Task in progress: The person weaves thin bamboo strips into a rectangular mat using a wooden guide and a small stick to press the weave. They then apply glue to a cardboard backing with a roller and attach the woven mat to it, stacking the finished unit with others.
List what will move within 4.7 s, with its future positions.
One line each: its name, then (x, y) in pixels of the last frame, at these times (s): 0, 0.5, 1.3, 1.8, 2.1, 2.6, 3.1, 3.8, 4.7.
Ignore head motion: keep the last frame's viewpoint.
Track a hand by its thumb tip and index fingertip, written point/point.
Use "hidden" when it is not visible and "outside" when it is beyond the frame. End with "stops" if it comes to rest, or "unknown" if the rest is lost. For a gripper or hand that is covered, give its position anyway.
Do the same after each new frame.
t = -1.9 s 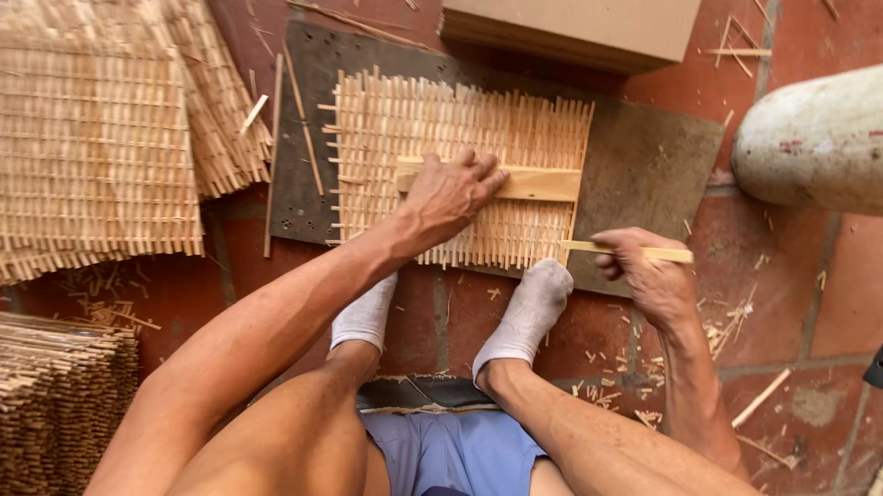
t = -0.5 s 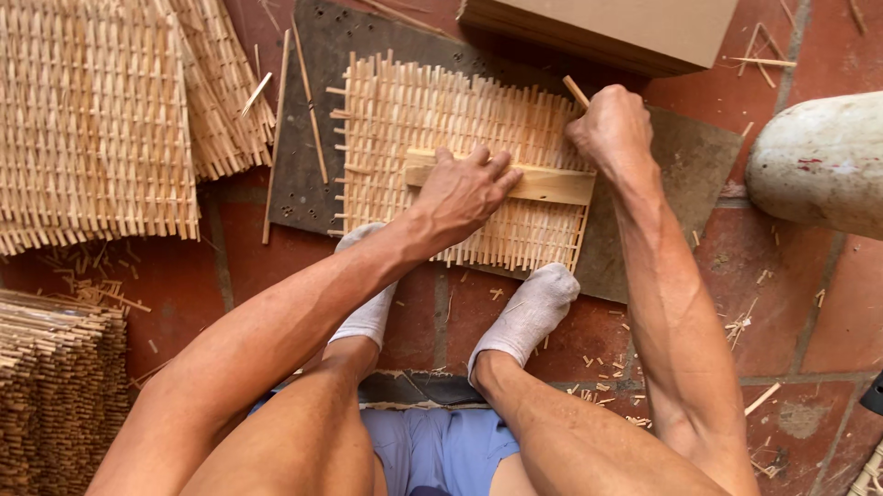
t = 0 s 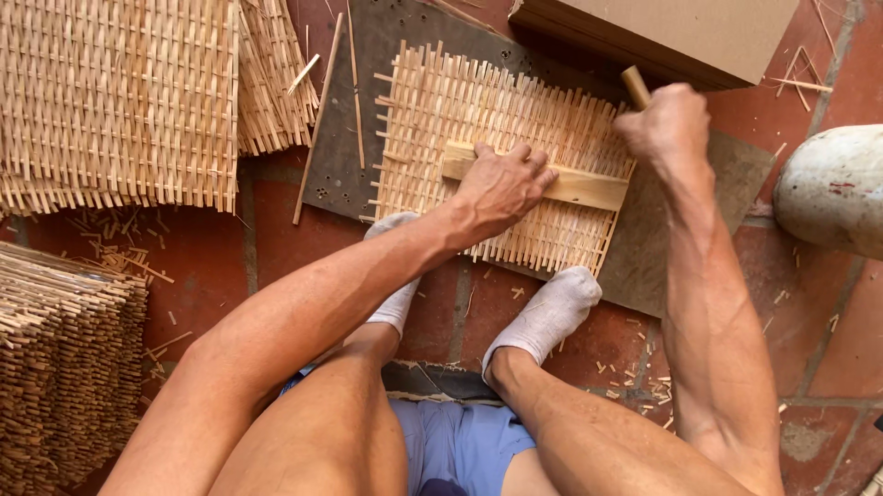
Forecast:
flat wooden guide block: (534, 178) (537, 169) (523, 179) (523, 189) (525, 193) (526, 194) (530, 194) (538, 189) (549, 176)
small flat bamboo stick tool: (640, 94) (677, 88) (690, 225) (625, 300) (587, 289) (556, 282) (555, 276) (512, 258) (504, 242)
left hand: (535, 185)/(550, 164) (536, 181)/(552, 160) (518, 191)/(537, 170) (525, 195)/(535, 181) (519, 201)/(539, 185) (523, 200)/(542, 185) (522, 198)/(546, 186) (530, 192)/(554, 177) (540, 181)/(562, 165)
right hand: (625, 120)/(633, 122) (645, 86)/(653, 67) (689, 202)/(657, 199) (600, 284)/(591, 277) (559, 281)/(551, 275) (528, 277)/(525, 274) (529, 264)/(525, 260) (488, 253)/(492, 254) (476, 236)/(481, 241)

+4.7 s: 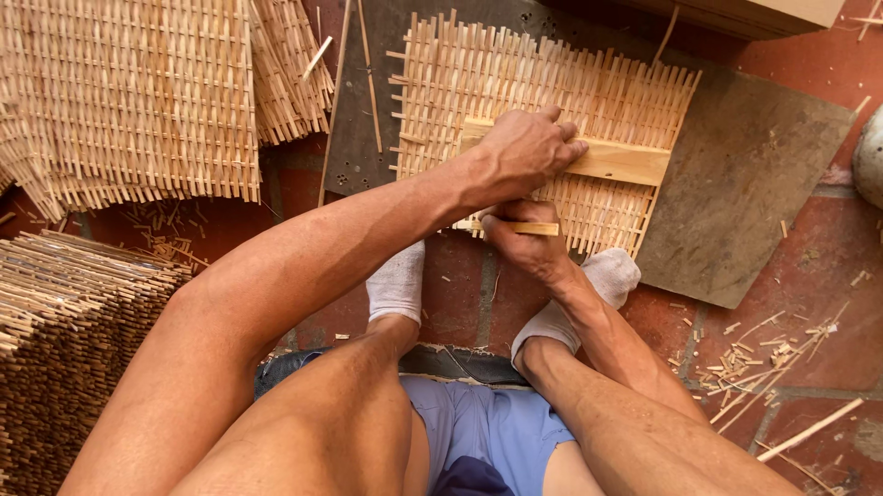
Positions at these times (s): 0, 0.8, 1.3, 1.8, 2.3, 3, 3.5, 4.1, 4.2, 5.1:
flat wooden guide block: (566, 153) (566, 143) (566, 141) (579, 131) (573, 140) (556, 164) (561, 162) (556, 169) (556, 171) (544, 178)
small flat bamboo stick tool: (513, 226) (478, 210) (475, 206) (493, 191) (702, 252) (669, 272) (635, 261) (672, 198) (704, 145) (684, 125)
left hand: (555, 160)/(581, 141) (559, 146)/(589, 131) (559, 143)/(582, 129) (583, 131)/(585, 119) (565, 143)/(573, 136) (555, 167)/(573, 153) (560, 160)/(578, 148) (551, 180)/(572, 156) (552, 188)/(572, 158) (560, 233)/(577, 175)
right hand: (483, 221)/(489, 226) (451, 208)/(455, 186) (441, 207)/(446, 170) (453, 185)/(454, 181) (681, 235)/(675, 229) (646, 262)/(640, 262) (599, 247)/(597, 245) (660, 176)/(647, 173) (686, 130)/(681, 118) (666, 112)/(657, 107)

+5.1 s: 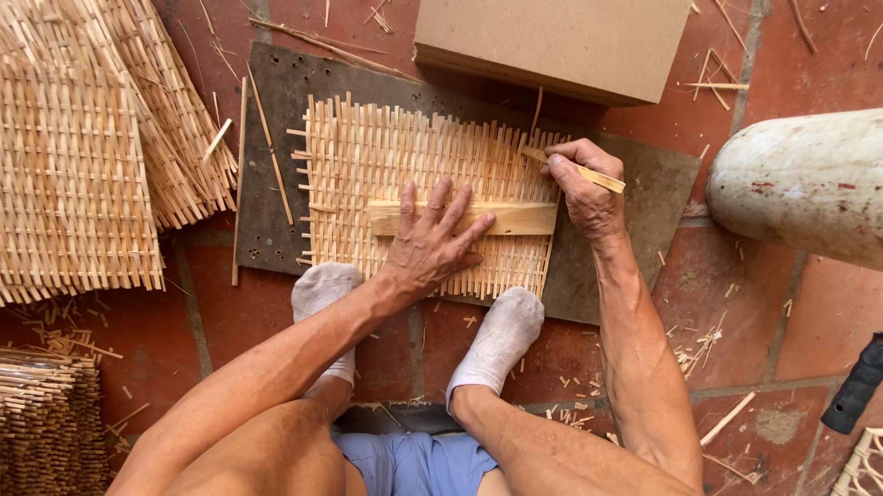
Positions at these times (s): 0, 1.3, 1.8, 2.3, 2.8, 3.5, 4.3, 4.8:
small flat bamboo stick tool: (573, 168) (587, 186) (599, 187) (549, 178) (522, 171) (500, 161) stops
left hand: (483, 268)/(491, 214) (500, 265)/(518, 215) (502, 255)/(518, 211) (501, 245)/(520, 212) (503, 241)/(520, 207) (501, 235)/(516, 210) (506, 235)/(517, 209) (514, 237)/(525, 211)
right hand: (556, 158)/(549, 153) (571, 172)/(567, 166) (579, 171)/(574, 163) (530, 165)/(527, 159) (505, 161)/(502, 153) (480, 150)/(477, 143) (480, 148)/(478, 139) (475, 151)/(470, 145)

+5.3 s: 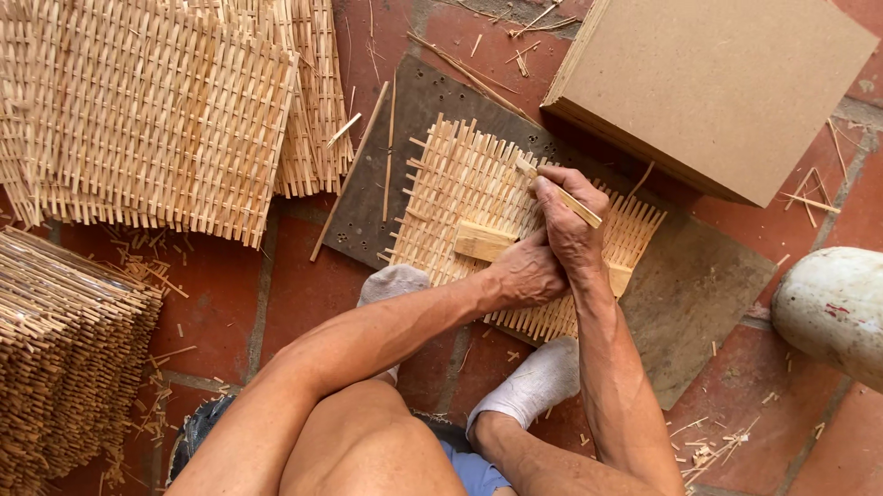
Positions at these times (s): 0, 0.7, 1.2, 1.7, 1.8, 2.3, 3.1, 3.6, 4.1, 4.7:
flat wooden guide block: (542, 259) (546, 258) (547, 256) (548, 257) (547, 256) (547, 257) (540, 260) (403, 240) (306, 253) (304, 308)
small flat bamboo stick tool: (559, 193) (553, 188) (551, 182) (538, 170) (521, 165) (522, 163) (692, 256) (600, 422) (607, 441) (607, 441)
left hand: (565, 273)/(577, 258) (575, 270)/(600, 251) (577, 269)/(608, 247) (587, 284)/(617, 262) (588, 286)/(616, 259) (584, 292)/(614, 259) (569, 287)/(594, 257) (442, 188)/(439, 170) (321, 220)/(321, 185) (412, 238)/(408, 186)
right hand: (541, 182)/(538, 172) (540, 176)/(536, 166) (534, 169)/(529, 162) (509, 160)/(504, 153) (500, 160)/(497, 149) (492, 158)/(488, 147) (656, 228)/(646, 232) (588, 410)/(597, 424) (653, 256)/(652, 246) (639, 249)/(637, 240)

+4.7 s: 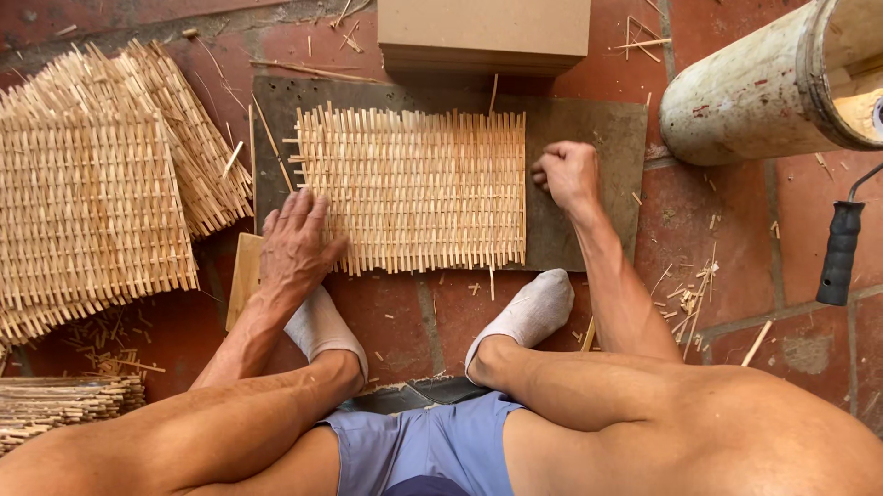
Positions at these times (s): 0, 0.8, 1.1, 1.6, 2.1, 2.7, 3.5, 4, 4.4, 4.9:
left hand: (344, 240)/(319, 198) (348, 249)/(336, 206) (347, 240)/(334, 199) (510, 202)/(533, 196) (522, 189)/(506, 194) (513, 198)/(507, 201) (502, 196)/(502, 205) (510, 208)/(502, 213) (420, 153)/(424, 130) (376, 182)/(349, 136)
right hand: (543, 159)/(539, 153) (517, 130)/(523, 141) (557, 184)/(555, 187) (514, 240)/(514, 243) (528, 240)/(527, 230) (523, 267)/(519, 257) (522, 272)/(518, 254) (516, 276)/(515, 264) (531, 257)/(533, 243) (516, 223)/(517, 221)

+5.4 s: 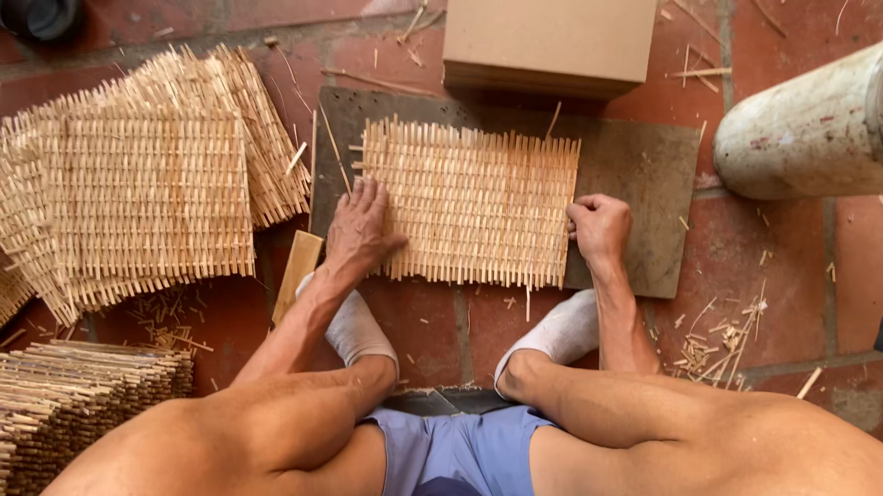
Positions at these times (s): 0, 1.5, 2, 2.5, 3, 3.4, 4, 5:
right hand: (570, 203)/(570, 198) outside outside outside outside outside (670, 29)/(667, 9) outside

